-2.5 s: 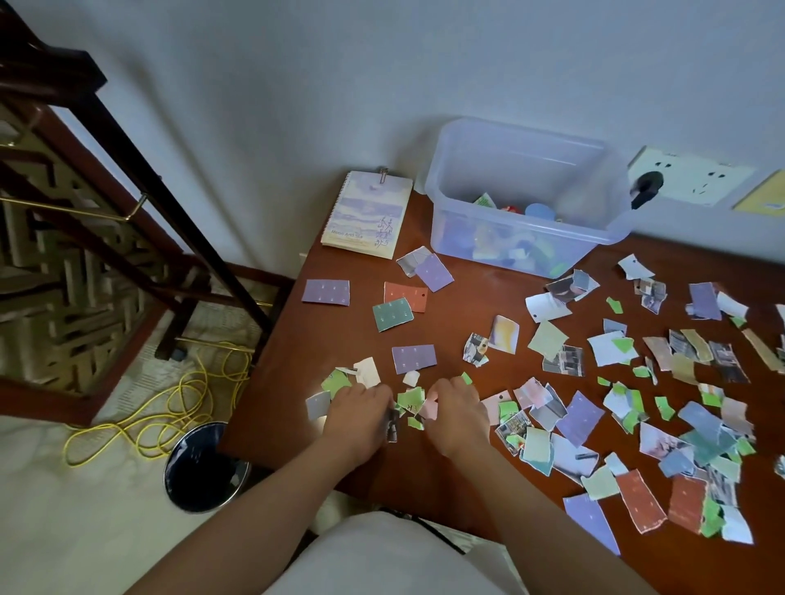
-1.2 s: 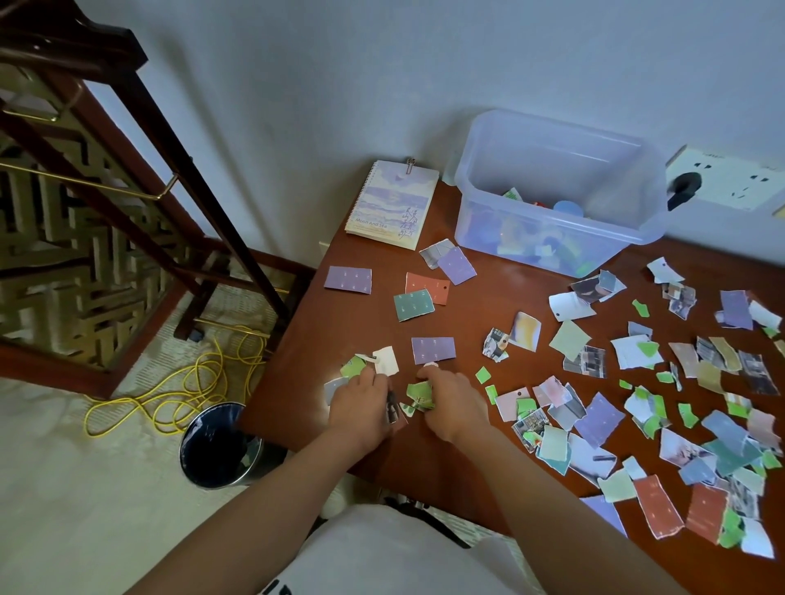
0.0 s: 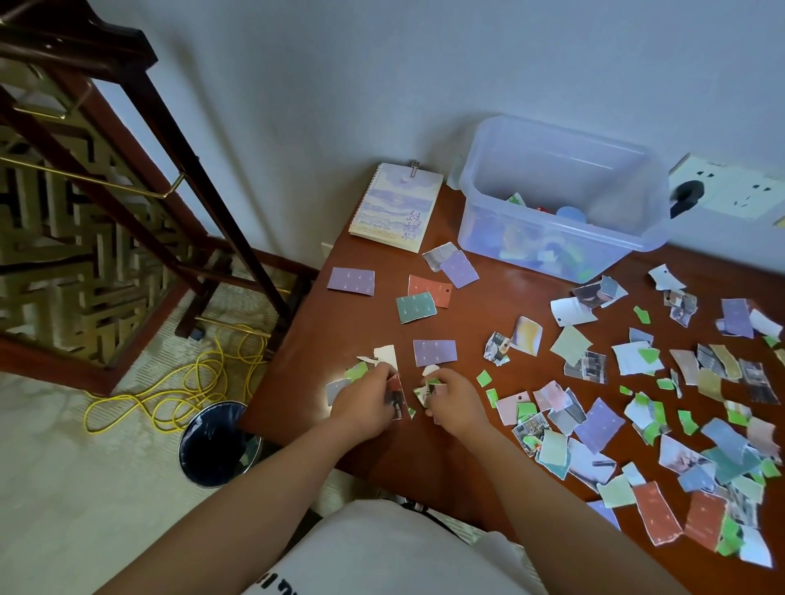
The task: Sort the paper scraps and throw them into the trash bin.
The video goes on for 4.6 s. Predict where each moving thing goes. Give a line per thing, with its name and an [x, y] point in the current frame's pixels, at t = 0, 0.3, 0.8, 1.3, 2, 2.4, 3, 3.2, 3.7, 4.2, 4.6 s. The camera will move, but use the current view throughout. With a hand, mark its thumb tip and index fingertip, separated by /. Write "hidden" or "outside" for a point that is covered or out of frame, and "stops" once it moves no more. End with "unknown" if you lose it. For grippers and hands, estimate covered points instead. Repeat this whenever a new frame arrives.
bunch of printed paper scraps: [395, 395] [383, 396] [396, 388] [405, 403] [374, 367] [365, 362] [364, 371] [347, 365] [332, 389] [335, 392] [338, 398]
bunch of green and pink scraps: [426, 391] [435, 386] [449, 376] [437, 373] [431, 369] [416, 366] [403, 358] [399, 355] [376, 367] [362, 388] [364, 391]
left hand: [388, 397]/[396, 380] [369, 364]/[387, 382] [406, 398]/[400, 390] [412, 405]/[407, 402] [369, 367]/[380, 367] [369, 364]/[367, 349] [372, 362]/[366, 365] [356, 354]/[350, 363] [324, 364]/[318, 375] [324, 381]/[328, 373] [346, 403]/[331, 385]
right hand: [436, 395]/[421, 383] [441, 383]/[425, 363] [436, 374]/[441, 378] [430, 368]/[441, 363] [420, 374]/[425, 380] [406, 356]/[405, 348] [391, 365]/[398, 352] [389, 364]/[400, 366] [366, 374]/[367, 371] [357, 400]/[368, 382] [357, 413]/[367, 384]

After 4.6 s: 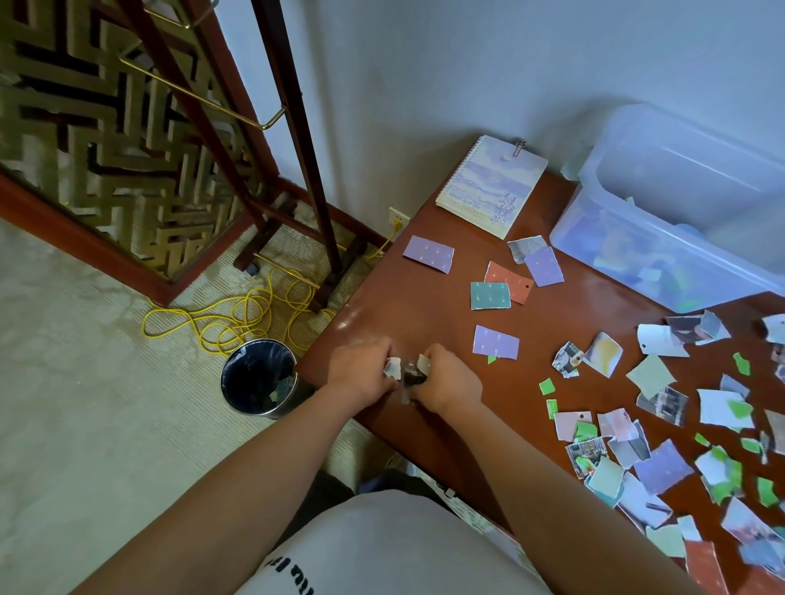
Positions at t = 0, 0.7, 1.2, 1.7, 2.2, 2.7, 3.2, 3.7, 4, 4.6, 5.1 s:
bunch of printed paper scraps: [392, 368] [375, 369] [264, 344] [186, 340] [239, 370] hidden hidden hidden hidden hidden hidden
bunch of green and pink scraps: [420, 368] [417, 358] [308, 328] [226, 330] [258, 361] hidden hidden hidden hidden hidden hidden
left hand: [400, 375]/[388, 353] [391, 368]/[367, 361] [282, 341]/[258, 347] [196, 335]/[189, 332] [239, 362]/[236, 366] [249, 351]/[244, 360] [237, 353]/[232, 353] [191, 346]/[199, 329] [210, 341]/[227, 317] [391, 362]/[408, 346] [497, 373]/[506, 355]
right hand: [409, 388]/[423, 361] [409, 372]/[409, 361] [299, 343]/[301, 336] [224, 344]/[222, 335] [255, 369]/[257, 364] [260, 374]/[265, 357] [251, 371]/[257, 348] [221, 360]/[228, 335] [241, 362]/[251, 332] [436, 394]/[452, 368] [553, 409]/[565, 384]

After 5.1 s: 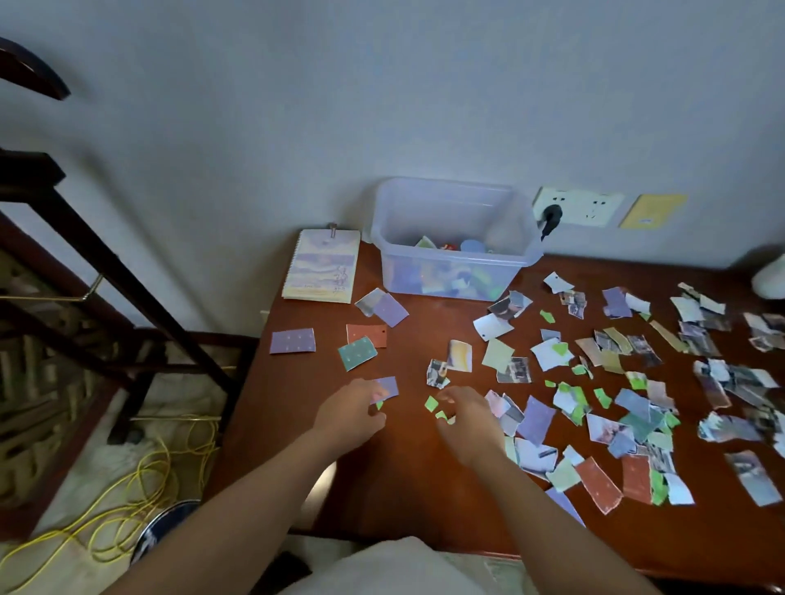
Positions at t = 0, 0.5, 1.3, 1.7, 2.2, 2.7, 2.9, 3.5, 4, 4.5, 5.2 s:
purple patterned scrap: [385, 388] [386, 386] [385, 372] [369, 382] [371, 388] [372, 393] [373, 387] [367, 372] [381, 379] [381, 383] [382, 385]
crumpled printed paper scraps: [438, 374] [438, 374] [441, 367] [433, 401] [432, 402] [431, 402] [428, 401] [431, 396] hidden hidden hidden
left hand: [383, 412]/[386, 393] [389, 390]/[391, 366] [387, 368]/[383, 368] [372, 374]/[369, 377] [373, 388]/[377, 385] [381, 396]/[376, 391] [379, 395]/[375, 394] [378, 378]/[385, 379] [391, 388]/[388, 379] [391, 388]/[384, 382] [394, 394]/[389, 394]
right hand: [437, 418]/[438, 393] [440, 387]/[422, 353] [443, 376]/[441, 371] [438, 394]/[430, 400] [428, 403]/[437, 397] [432, 406]/[427, 397] [429, 405]/[424, 396] [421, 403]/[421, 403] [432, 371]/[441, 361] [434, 373]/[438, 373] [432, 400]/[425, 394]

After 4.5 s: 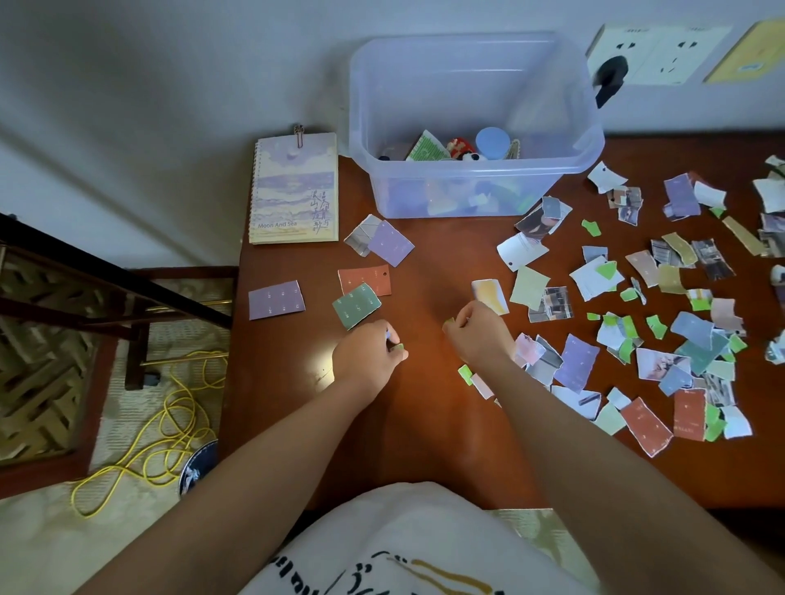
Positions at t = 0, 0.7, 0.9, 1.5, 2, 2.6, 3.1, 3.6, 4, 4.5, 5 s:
purple patterned scrap: [390, 337] [393, 343] [410, 366] [445, 352] [447, 349] [450, 346] hidden hidden hidden [445, 355] hidden
crumpled printed paper scraps: hidden hidden [478, 369] [507, 374] [515, 371] [530, 383] [508, 385] [506, 379] [536, 378] [546, 368] [547, 377]
pink paper scrap: [482, 386] [482, 386] [482, 386] [482, 386] [488, 374] [478, 345] [478, 348] [479, 357] [475, 369] [461, 349] hidden
left hand: [403, 345]/[394, 339] [408, 354]/[402, 356] [430, 356]/[430, 348] [465, 367]/[467, 364] [467, 375]/[467, 371] [467, 364]/[463, 363] [473, 343]/[463, 323] [481, 357]/[470, 324] [474, 353]/[462, 347] [459, 324]/[466, 328] [470, 345]/[473, 336]
right hand: [453, 321]/[458, 322] [454, 361]/[446, 355] [467, 347]/[465, 358] [496, 382]/[515, 361] [502, 369]/[504, 371] [533, 378]/[524, 361] [492, 397]/[516, 367] [494, 380]/[517, 382] [541, 365]/[536, 362] [535, 375]/[534, 351] [477, 368]/[492, 347]

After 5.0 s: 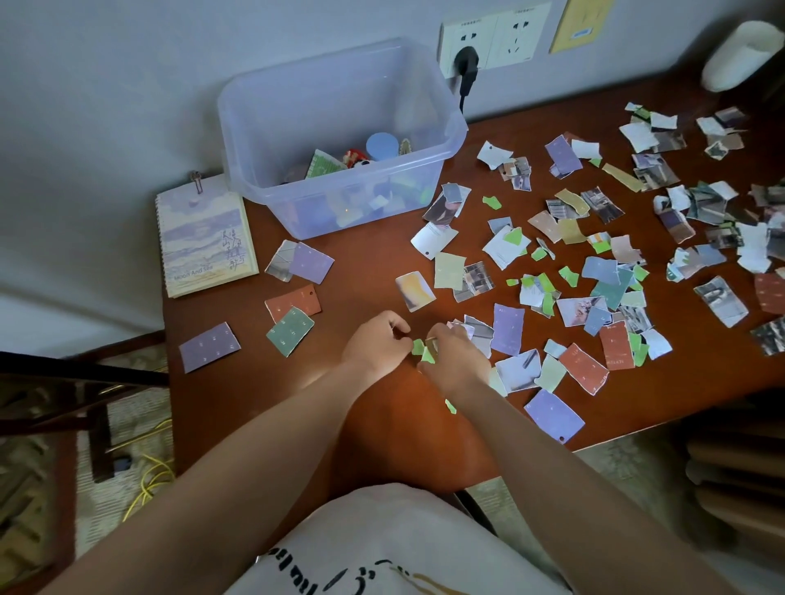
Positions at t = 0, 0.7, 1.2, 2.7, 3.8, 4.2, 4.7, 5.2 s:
crumpled printed paper scraps: [481, 348] [484, 360] [458, 398] [490, 378] [166, 536] outside outside [199, 541]
pale blue-green paper scraps: [484, 389] [484, 389] [484, 389] [494, 413] outside outside outside [148, 580]
left hand: [406, 338]/[408, 329] [421, 345]/[414, 344] [421, 355]/[425, 362] [467, 388]/[462, 386] outside outside outside [189, 556]/[191, 567]
right hand: [420, 358]/[430, 334] [461, 362]/[462, 367] [451, 399]/[454, 390] [480, 376]/[478, 374] [152, 555]/[168, 546] outside outside [192, 544]/[200, 537]

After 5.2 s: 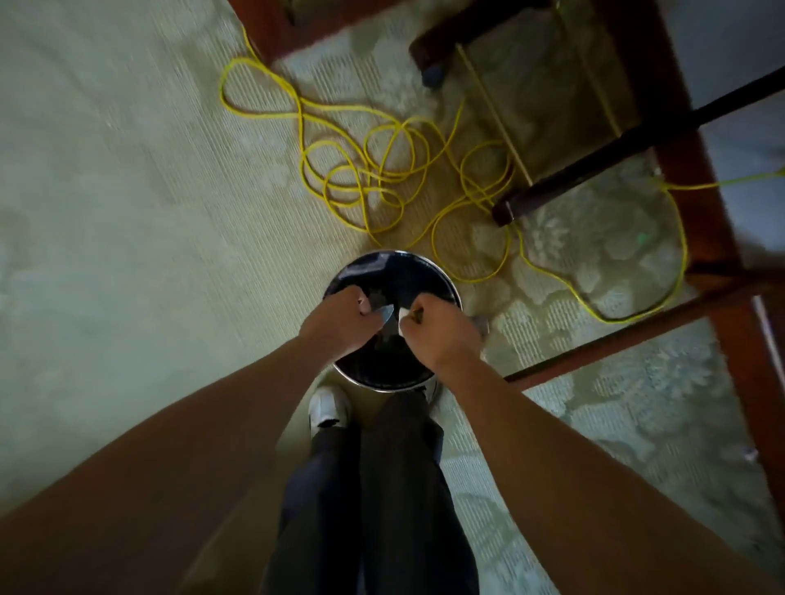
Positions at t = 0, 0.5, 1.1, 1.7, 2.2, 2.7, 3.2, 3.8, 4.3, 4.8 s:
left hand: [385, 308]/[368, 315] [394, 338]/[367, 284] [364, 360]/[365, 309] outside unknown
right hand: [405, 311]/[412, 315] [393, 329]/[403, 285] [404, 350]/[409, 306] unknown

